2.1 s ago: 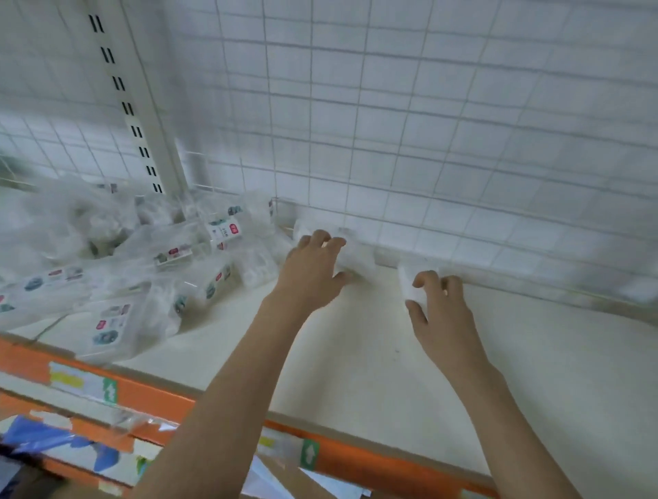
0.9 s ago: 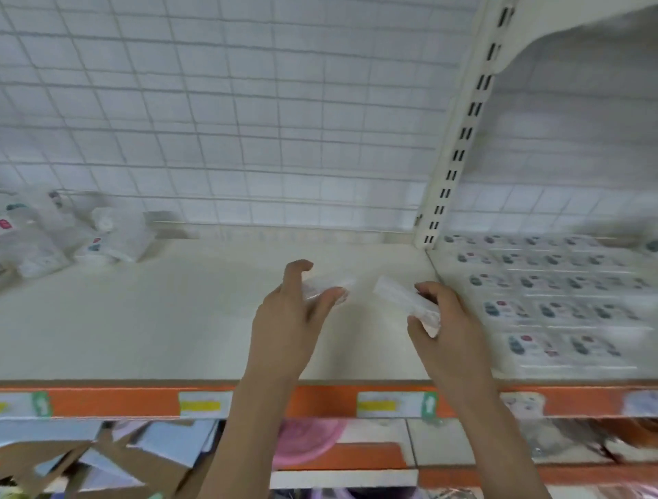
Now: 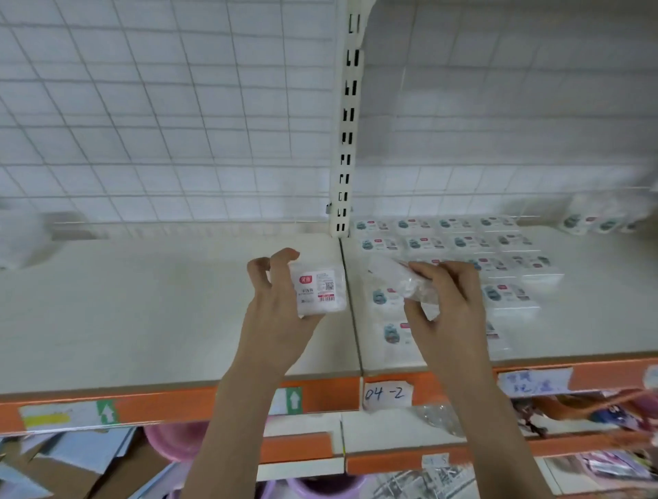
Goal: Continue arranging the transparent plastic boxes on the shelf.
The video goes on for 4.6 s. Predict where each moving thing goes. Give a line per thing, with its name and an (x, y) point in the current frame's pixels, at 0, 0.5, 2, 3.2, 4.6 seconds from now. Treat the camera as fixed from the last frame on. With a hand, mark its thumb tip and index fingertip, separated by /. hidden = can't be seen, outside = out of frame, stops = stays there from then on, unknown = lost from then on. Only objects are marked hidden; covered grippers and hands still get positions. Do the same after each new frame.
clear rectangular plastic box: (318, 289) (555, 321) (540, 328) stops
clear rectangular plastic box: (401, 280) (617, 293) (564, 290) stops
clear rectangular plastic box: hidden hidden hidden outside (85, 282)
left hand: (325, 313)/(298, 254) (583, 347)/(532, 286) (366, 323)/(360, 309) outside outside
right hand: (415, 298)/(414, 264) (619, 305)/(621, 273) (438, 301)/(427, 274) outside (35, 289)/(57, 253)

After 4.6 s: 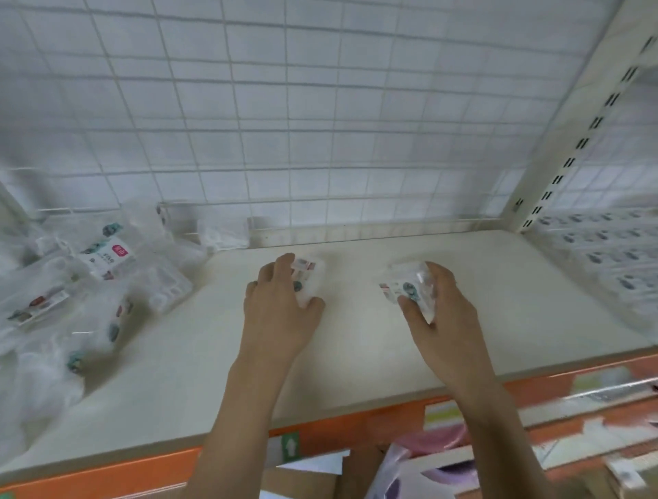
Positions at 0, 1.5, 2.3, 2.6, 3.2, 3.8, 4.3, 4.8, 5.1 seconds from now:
clear rectangular plastic box: (303, 278) outside outside outside outside outside outside outside hidden
clear rectangular plastic box: (408, 286) outside outside outside outside outside outside outside hidden
left hand: (315, 294)/(296, 248) outside outside outside outside outside outside outside outside
right hand: (403, 295)/(416, 259) outside outside outside outside outside outside outside outside

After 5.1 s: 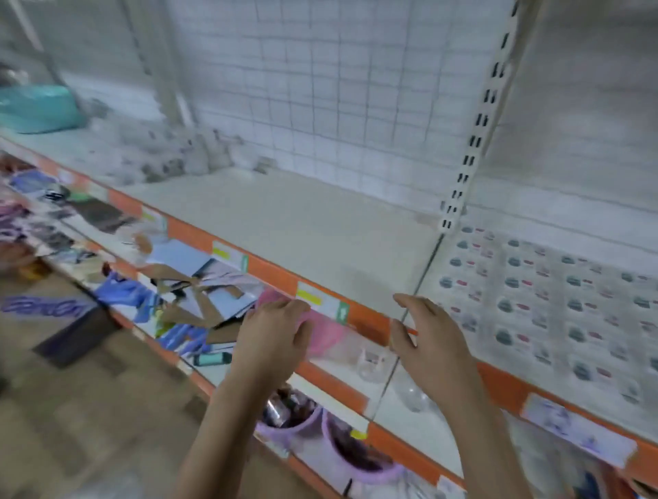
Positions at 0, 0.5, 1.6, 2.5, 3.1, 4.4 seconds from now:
clear round plastic container: hidden hidden hidden (92, 120) (208, 186) outside
clear rectangular plastic box: hidden hidden (163, 167) (188, 170) (284, 225) outside
left hand: (308, 318)/(308, 314) (94, 289)/(101, 286) (86, 160)/(91, 156) (144, 153)/(139, 121) (242, 222)/(246, 183) (611, 352)/(657, 293)
right hand: (394, 320)/(393, 295) (177, 261)/(179, 246) (170, 172)/(165, 158) (190, 181)/(193, 165) (283, 229)/(297, 216) outside

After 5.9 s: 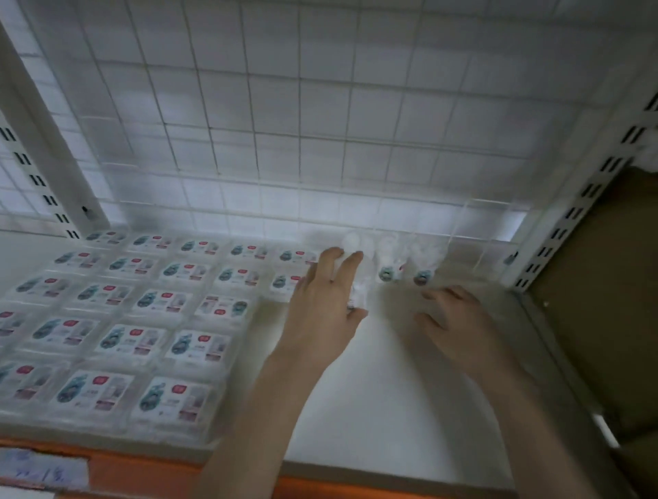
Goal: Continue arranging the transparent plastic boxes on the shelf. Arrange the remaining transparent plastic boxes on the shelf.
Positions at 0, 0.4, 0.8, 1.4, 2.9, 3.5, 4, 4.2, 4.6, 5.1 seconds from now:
clear round plastic container: (352, 283) (457, 264) (452, 264) (454, 271) stops
left hand: (368, 302)/(361, 244) (473, 292)/(473, 240) (458, 310)/(449, 261) (231, 307)/(216, 264) outside outside outside outside outside outside
right hand: (416, 312)/(421, 292) (483, 337)/(486, 320) (482, 331)/(480, 316) (294, 332)/(297, 304) outside outside outside outside outside outside

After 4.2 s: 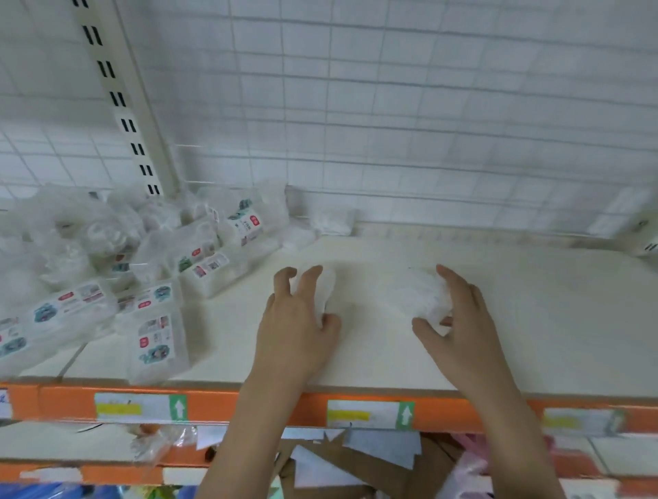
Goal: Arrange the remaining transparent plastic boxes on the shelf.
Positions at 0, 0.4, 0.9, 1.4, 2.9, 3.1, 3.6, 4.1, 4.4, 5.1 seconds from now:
clear round plastic container: (317, 291) (496, 316) (546, 316) outside outside outside outside outside outside outside
clear rectangular plastic box: (422, 294) (623, 338) outside outside outside outside outside outside outside hidden
left hand: (329, 311)/(320, 260) (527, 334)/(501, 295) (579, 331)/(547, 295) outside outside outside outside outside outside outside
right hand: (417, 317)/(429, 265) (633, 376)/(650, 332) outside outside outside outside outside outside outside outside

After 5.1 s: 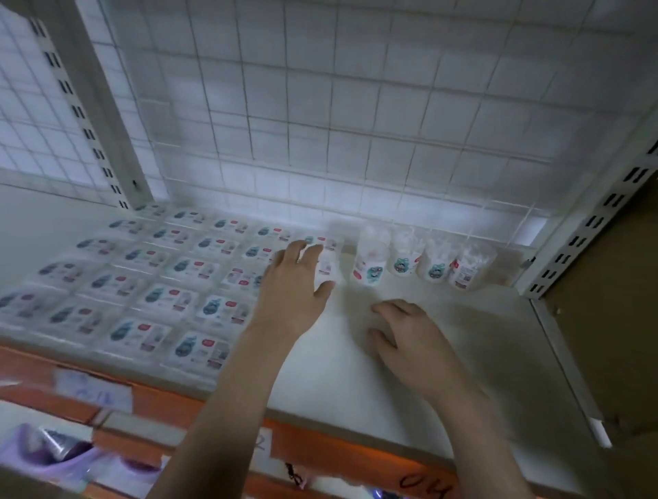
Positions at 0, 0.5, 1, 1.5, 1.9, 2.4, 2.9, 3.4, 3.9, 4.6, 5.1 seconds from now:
clear rectangular plastic box: hidden hidden hidden hidden outside outside outside outside outside outside (35, 258)
clear rectangular plastic box: hidden hidden hidden outside outside outside outside outside outside (26, 262) (98, 276)
left hand: (331, 274)/(319, 237) outside outside outside outside outside outside outside outside outside (14, 271)/(42, 245)
right hand: (369, 324)/(368, 303) outside outside outside outside outside outside outside outside (29, 285)/(27, 256) (100, 291)/(106, 260)

